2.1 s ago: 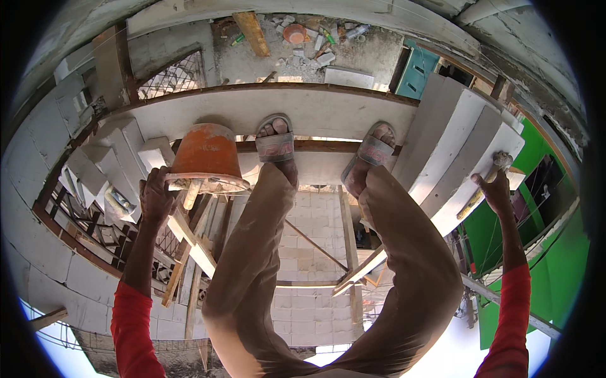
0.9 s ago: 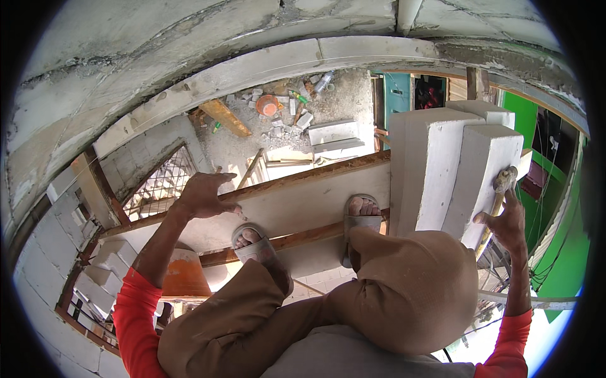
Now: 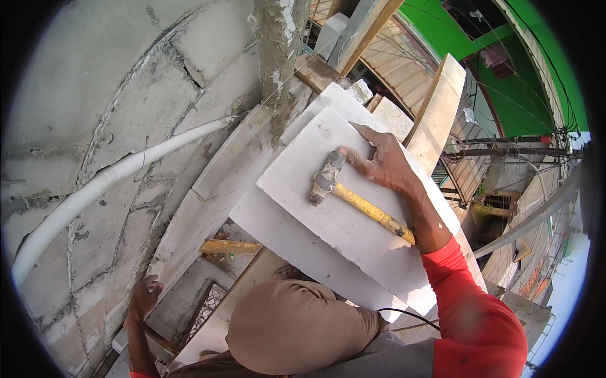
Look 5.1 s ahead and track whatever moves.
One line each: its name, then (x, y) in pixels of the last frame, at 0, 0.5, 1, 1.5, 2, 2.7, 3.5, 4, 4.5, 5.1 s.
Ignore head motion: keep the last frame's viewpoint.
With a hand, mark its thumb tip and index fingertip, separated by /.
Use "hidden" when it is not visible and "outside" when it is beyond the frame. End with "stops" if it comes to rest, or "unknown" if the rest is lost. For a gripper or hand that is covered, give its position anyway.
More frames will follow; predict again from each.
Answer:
left hand: (161, 287)/(155, 277) (173, 275)/(166, 266) (235, 218)/(219, 208) (154, 304)/(144, 293) (195, 355)/(191, 349) (172, 362)/(172, 356) (170, 336)/(169, 328) (167, 357)/(176, 354) outside outside
right hand: (342, 153)/(353, 126) (348, 154)/(346, 138) (350, 153)/(348, 138) (366, 127)/(361, 135) (374, 109)/(381, 84) (331, 294)/(337, 280) (314, 318)/(321, 308) (326, 303)/(335, 294) (278, 178)/(296, 150) outside

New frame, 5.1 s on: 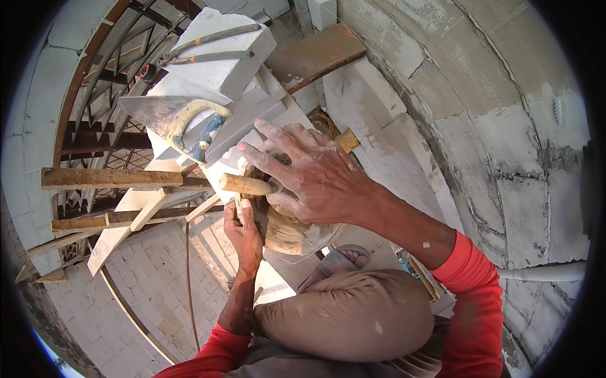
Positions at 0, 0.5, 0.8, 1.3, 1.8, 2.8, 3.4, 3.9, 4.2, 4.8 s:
orange mortar bucket: (298, 213) (316, 182) (327, 175) (334, 166) (332, 172) (345, 174) (344, 175) (355, 181) (339, 175) (346, 182)
wooden-handled trowel: (256, 187) (344, 158) (342, 147) (353, 140) (340, 133) (356, 155) (342, 172) (366, 188) (349, 205) (361, 172)
left hand: (246, 203)/(247, 200) (297, 149)/(292, 145) (304, 130)/(302, 131) (324, 103)/(323, 114) (336, 113)/(333, 118) (358, 117)/(347, 128) (356, 124)/(353, 129) (363, 130)/(356, 134) (335, 122)/(332, 124) (349, 132)/(346, 131)
right hand: (279, 194)/(250, 147) (366, 177)/(363, 163) (368, 158)/(365, 143) (413, 170)/(405, 156) (372, 178)/(370, 173) (374, 194)/(371, 179) (372, 204)/(370, 189) (372, 200)/(377, 190) (378, 220)/(380, 211) (385, 203)/(384, 187)

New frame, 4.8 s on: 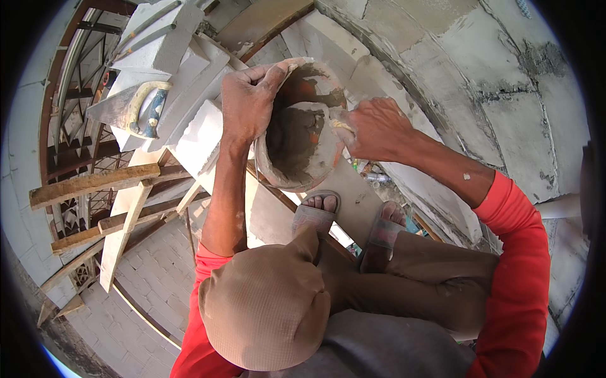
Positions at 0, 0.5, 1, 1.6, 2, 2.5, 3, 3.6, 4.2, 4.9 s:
orange mortar bucket: (300, 125) (290, 118) (274, 121) (274, 121) (275, 120) (286, 115) (296, 119) (280, 122) (277, 123) (274, 128)
wooden-handled trowel: (327, 118) (317, 147) (345, 116) (344, 38) (379, 67) (364, 104) (327, 160) (393, 82) (373, 57) (423, 134)
left hand: (284, 69)/(287, 72) (252, 72)/(255, 78) (222, 90)/(230, 92) (218, 99)/(225, 99) (236, 96)/(235, 94) (262, 84)/(261, 69) (275, 93)/(271, 74) (246, 101)/(238, 88) (236, 108)/(228, 94) (227, 105)/(224, 91)
right hand: (353, 142)/(351, 126) (337, 155)/(349, 165) (373, 111)/(371, 135) (351, 55)/(360, 49) (382, 84)/(391, 80) (379, 127)/(382, 117) (357, 173)/(366, 180) (394, 101)/(402, 97) (381, 79)/(383, 62) (425, 158)/(426, 138)

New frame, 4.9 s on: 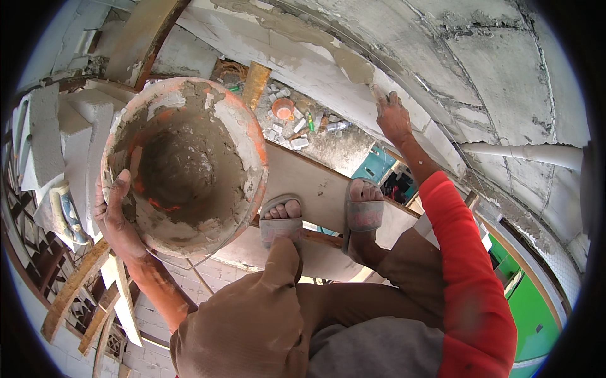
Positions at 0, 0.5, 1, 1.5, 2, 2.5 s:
orange mortar bucket: (186, 166) (205, 161) (216, 162) (192, 163) (190, 165) (180, 165)
wooden-handled trowel: (373, 83) (351, 99) (269, 197) (370, 75) (350, 55) (401, 102)
left hand: (121, 176)/(116, 155) (163, 147)/(150, 118) (180, 144)/(166, 115) (133, 155)/(128, 126) (130, 160)/(124, 132) (110, 173)/(110, 151)
right hand: (383, 109)/(377, 87) (373, 132)/(362, 106) (306, 211)/(311, 203) (377, 99)/(381, 88) (367, 80)/(367, 60) (409, 128)/(404, 105)

